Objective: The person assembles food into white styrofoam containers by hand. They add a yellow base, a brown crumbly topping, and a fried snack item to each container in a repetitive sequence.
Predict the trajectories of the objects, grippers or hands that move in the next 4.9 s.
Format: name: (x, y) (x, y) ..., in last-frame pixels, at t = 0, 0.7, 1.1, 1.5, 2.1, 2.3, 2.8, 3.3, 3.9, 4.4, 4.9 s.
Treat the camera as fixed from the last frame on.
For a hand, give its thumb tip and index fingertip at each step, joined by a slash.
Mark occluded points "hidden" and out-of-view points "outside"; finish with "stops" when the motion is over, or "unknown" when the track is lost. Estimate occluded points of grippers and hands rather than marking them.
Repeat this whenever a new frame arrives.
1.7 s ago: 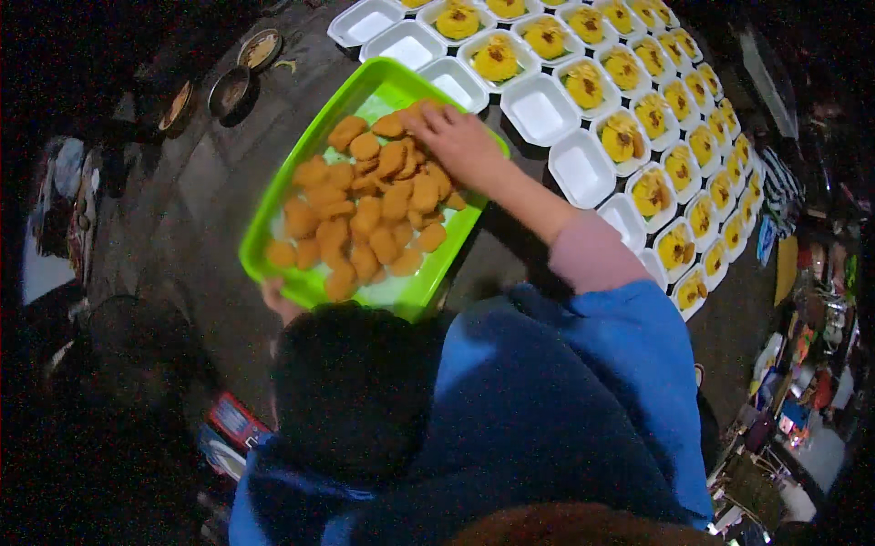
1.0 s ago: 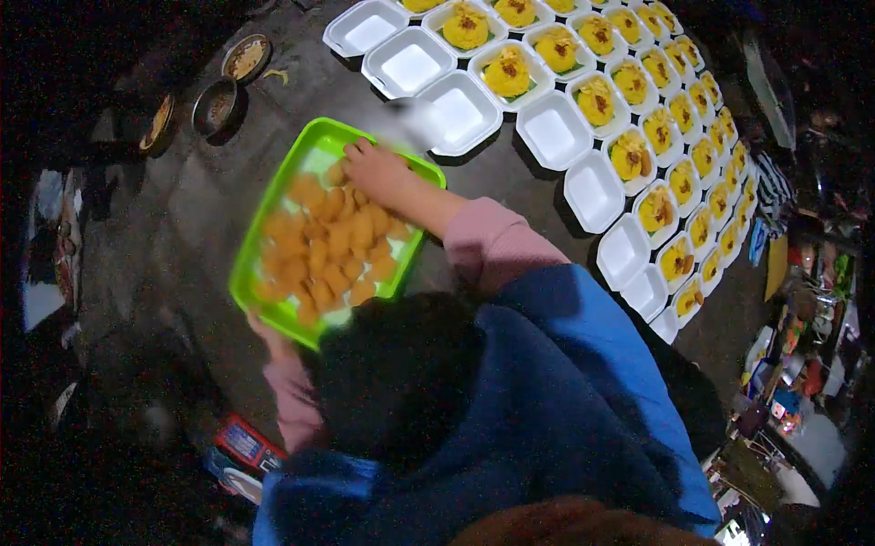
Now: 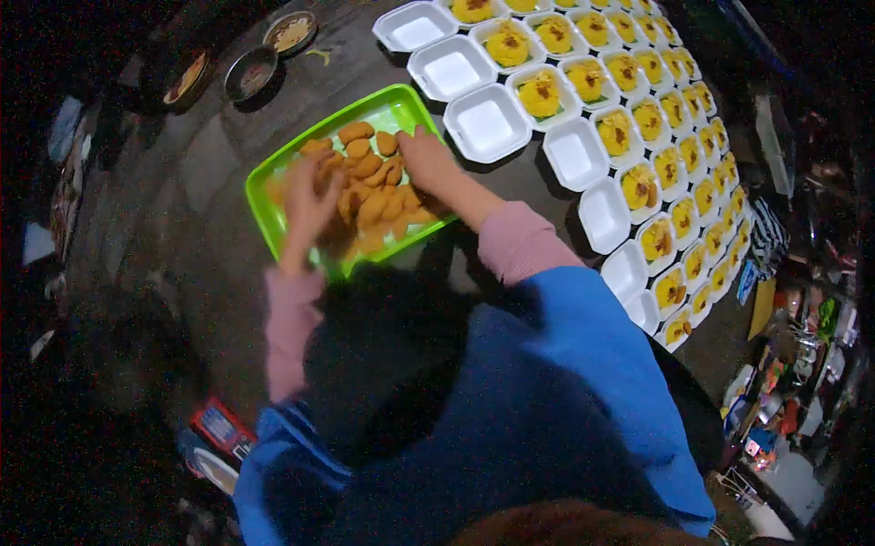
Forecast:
oval fried nugget: hidden (552, 88) (557, 102) (557, 102) (559, 102) (562, 97) (559, 103) stops
oblong fried nugget: hidden hidden hidden hidden hidden hidden hidden hidden (417, 118) (531, 55) (531, 54)
left hand: (336, 177)/(326, 157) (476, 237)/(484, 229) (472, 263)/(480, 259) (473, 266)/(479, 261) (471, 270)/(477, 263) (469, 272)/(475, 264) (470, 276)/(476, 266) (481, 283)/(487, 272) (470, 279)/(476, 266) (473, 288)/(481, 274) (467, 286)/(475, 271)
right hand: (410, 158)/(405, 142) (554, 94)/(567, 71) (602, 89)/(612, 77) (609, 87)/(612, 77) (568, 96)/(575, 91) (566, 92)/(573, 89) (556, 92)/(562, 90) (431, 169)/(427, 147) (417, 130)/(420, 110) (533, 54)/(539, 46) (571, 39)/(579, 41)

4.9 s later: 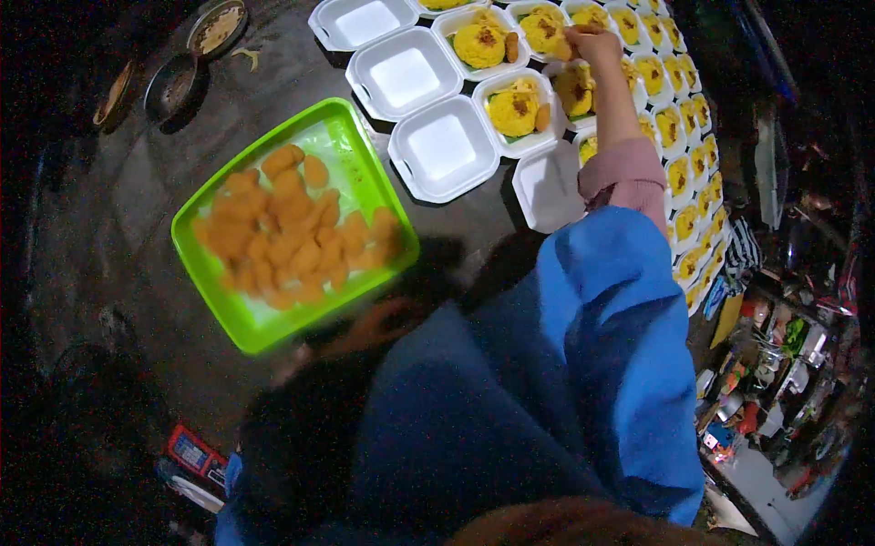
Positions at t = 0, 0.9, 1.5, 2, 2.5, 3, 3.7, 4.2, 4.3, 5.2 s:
fried nugget: hidden hidden hidden hidden (309, 203) (432, 13) outside stops
left hand: (414, 334)/(423, 314) (406, 345)/(414, 319) (420, 355)/(426, 330) (430, 353)/(436, 329) (431, 344)/(437, 320) (421, 338)/(426, 317) (401, 324)/(407, 309) (394, 317)/(400, 306) (392, 315)/(398, 305) (388, 306)/(393, 301)
right hand: (566, 31)/(574, 34) (560, 29)/(572, 29) (395, 116)/(391, 85) (346, 205)/(331, 176) (305, 224)/(309, 189) (466, 8)/outside outside outside outside (607, 72)/(619, 70)

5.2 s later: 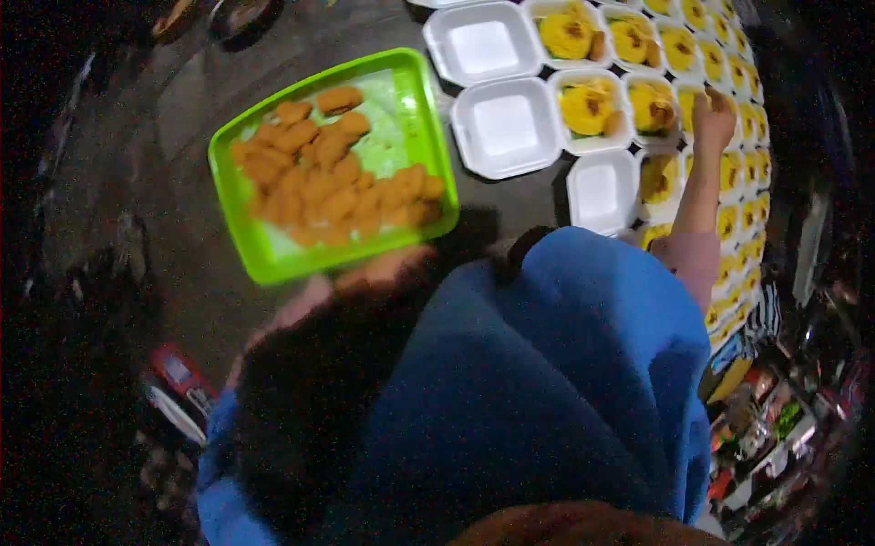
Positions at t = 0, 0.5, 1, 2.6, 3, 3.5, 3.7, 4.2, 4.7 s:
left hand: (425, 258)/(430, 255) (443, 243)/(445, 237) (442, 237)/(442, 223) (434, 240)/(438, 225) (422, 242)/(429, 223) (428, 236)/(431, 219) (432, 236)/(436, 220) (427, 227)/(430, 220) (432, 238)/(436, 223)
right hand: (683, 83)/(695, 84) (414, 183)/(414, 161) (392, 162)/(407, 128) (713, 157)/(717, 178) (731, 167)/(727, 187) (721, 205)/(726, 212) (717, 213)/(721, 208) (692, 178)/(707, 173) (687, 162)/(691, 164)

